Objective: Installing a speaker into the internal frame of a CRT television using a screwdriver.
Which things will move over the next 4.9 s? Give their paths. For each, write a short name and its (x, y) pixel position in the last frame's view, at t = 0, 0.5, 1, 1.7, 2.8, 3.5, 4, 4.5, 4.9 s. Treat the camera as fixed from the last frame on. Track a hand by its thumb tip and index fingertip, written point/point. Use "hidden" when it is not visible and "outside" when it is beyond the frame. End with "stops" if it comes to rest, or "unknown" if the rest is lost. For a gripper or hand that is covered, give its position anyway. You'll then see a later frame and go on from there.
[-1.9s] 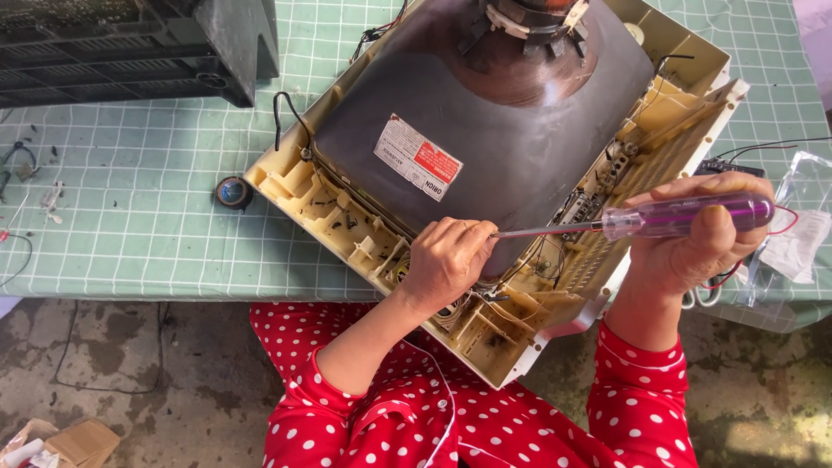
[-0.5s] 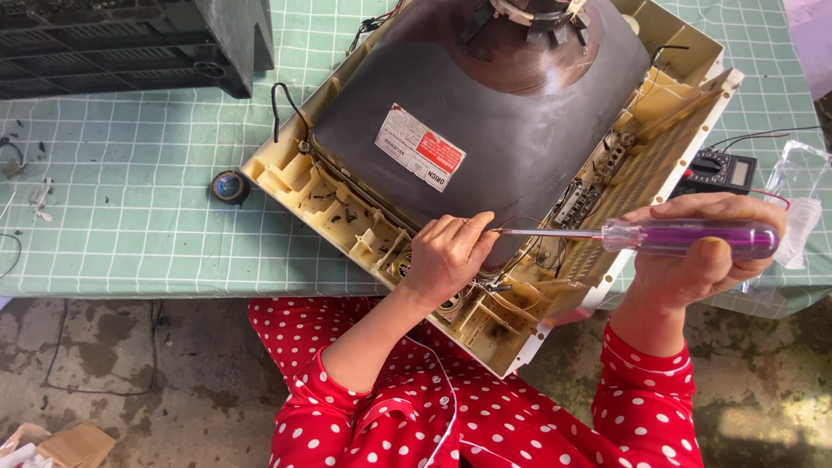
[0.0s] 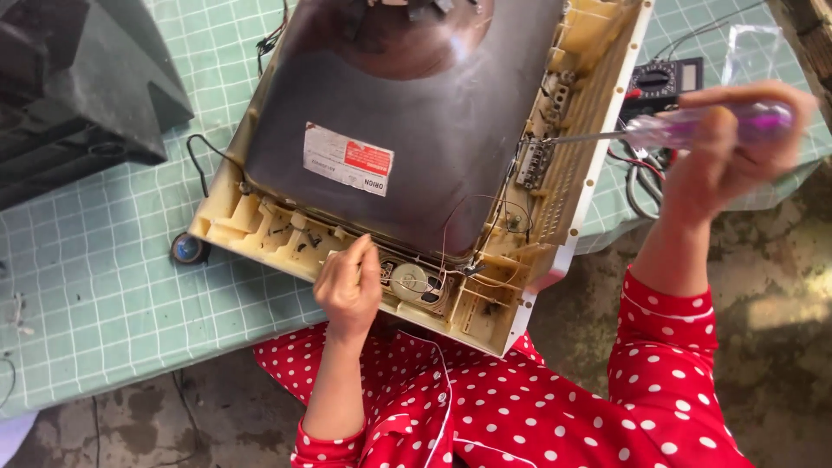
screwdriver with clear purple handle: (670, 130) (602, 118) (596, 120) (594, 121) (581, 126) hidden hidden hidden hidden
left hand: (368, 245)/(366, 236) (344, 240)/(339, 230) (343, 239)/(340, 229) (341, 239)/(339, 230) (339, 241)/(336, 233) (629, 155)/(626, 106) (615, 135)/(595, 124) (611, 147)/(601, 125) (612, 144)/(620, 117)
right hand: (723, 97)/(728, 86) (588, 111)/(603, 99) (577, 120)/(595, 105) (574, 122)/(591, 110) (576, 142)/(574, 113) (569, 149)/(585, 129) (570, 145)/(591, 130) (577, 142)/(594, 138) (571, 143)/(585, 132)

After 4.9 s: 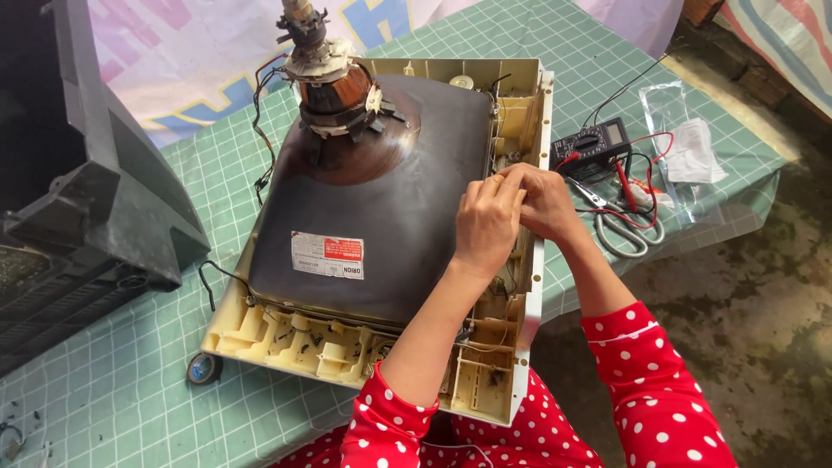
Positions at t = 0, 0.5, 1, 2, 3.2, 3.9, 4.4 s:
left hand: (524, 192)/(519, 171) (509, 184)/(506, 169) (510, 190)/(510, 169) (517, 192)/(507, 173) (516, 192)/(515, 176) (500, 190)/(504, 171) (511, 191)/(501, 167)

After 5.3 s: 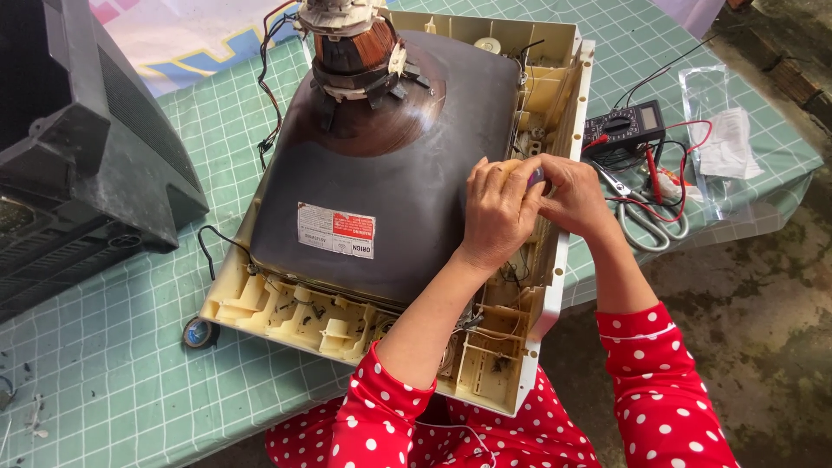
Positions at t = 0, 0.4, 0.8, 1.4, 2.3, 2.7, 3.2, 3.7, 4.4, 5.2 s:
left hand: (543, 182)/(540, 158) (541, 183)/(536, 157) (547, 184)/(528, 162) (542, 183)/(522, 166) (545, 184)/(533, 157) (545, 185)/(527, 162) (544, 182)/(532, 155) (546, 182)/(535, 154) (539, 180)/(529, 150) (542, 181)/(522, 145)

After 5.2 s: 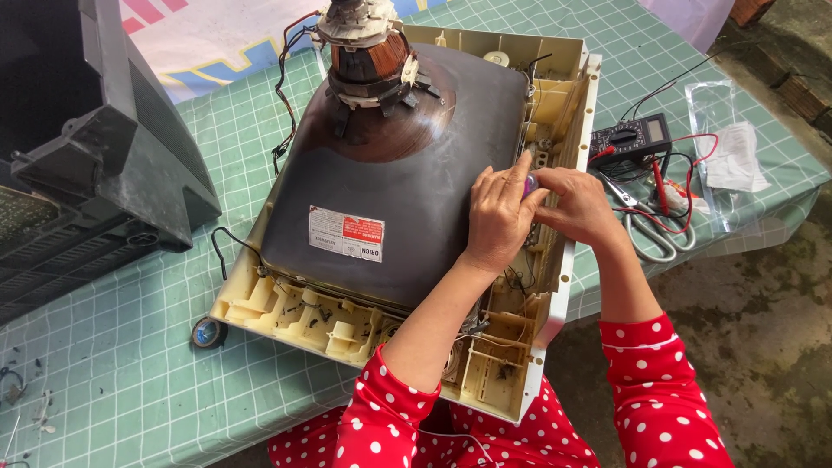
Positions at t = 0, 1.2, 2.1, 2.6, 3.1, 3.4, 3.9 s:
right hand: (520, 212)/(531, 190) (528, 205)/(535, 181) (522, 208)/(531, 178) (518, 198)/(524, 170) (518, 195)/(530, 182) (530, 196)/(540, 179) (526, 201)/(523, 168)

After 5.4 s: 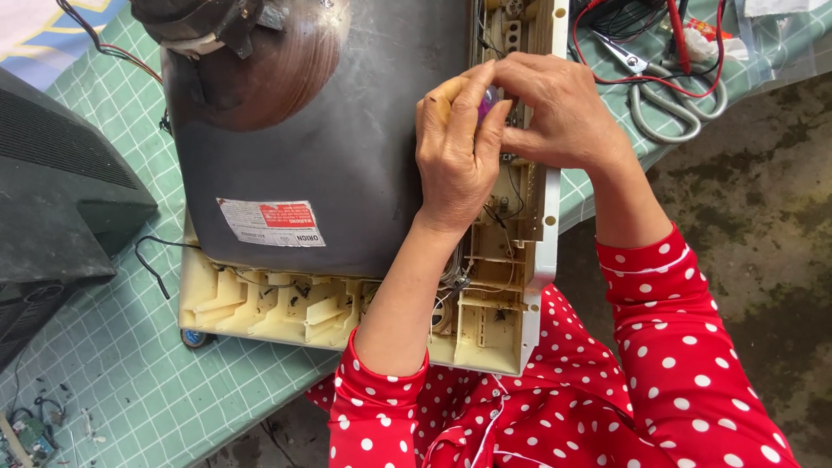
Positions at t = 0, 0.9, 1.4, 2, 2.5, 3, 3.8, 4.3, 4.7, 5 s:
screwdriver with clear purple handle: (486, 103) (483, 97) (479, 95) (494, 104) (492, 108) (485, 112) (494, 110) (493, 105) (510, 91) (511, 85)
left hand: (505, 104)/(492, 68) (498, 107)/(475, 64) (488, 107)/(473, 67) (504, 112)/(485, 77) (510, 112)/(478, 89) (510, 110)/(476, 83) (510, 112)/(483, 85) (517, 109)/(481, 78) (501, 106)/(487, 79) (492, 108)/(488, 80)
right hand: (492, 127)/(474, 79) (492, 123)/(477, 65) (483, 128)/(468, 57) (483, 130)/(481, 88) (488, 128)/(469, 66) (492, 132)/(477, 86) (486, 128)/(470, 81) (500, 130)/(470, 69) (491, 107)/(500, 64) (497, 104)/(501, 63)

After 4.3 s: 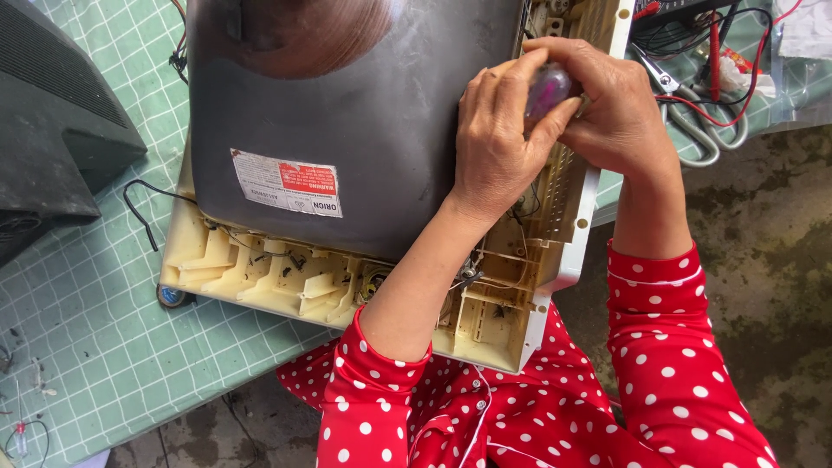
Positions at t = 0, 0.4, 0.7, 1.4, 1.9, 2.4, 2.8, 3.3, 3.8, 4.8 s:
screwdriver with clear purple handle: (546, 92) (568, 79) (569, 74) (565, 78) (564, 78) (565, 77) (564, 78) (555, 83) (554, 79) (549, 87)
left hand: (569, 101)/(545, 59) (556, 94)/(551, 61) (544, 95)/(548, 64) (537, 97)/(541, 68) (537, 98)/(540, 68) (537, 95)/(542, 69) (548, 94)/(542, 70) (566, 98)/(549, 62) (561, 95)/(549, 50) (578, 96)/(542, 65)
right hand: (544, 120)/(531, 49) (540, 94)/(564, 49) (546, 93)/(564, 49) (538, 97)/(553, 59) (536, 97)/(554, 58) (542, 96)/(555, 59) (543, 97)/(552, 61) (546, 107)/(545, 61) (537, 112)/(542, 58) (533, 111)/(560, 78)

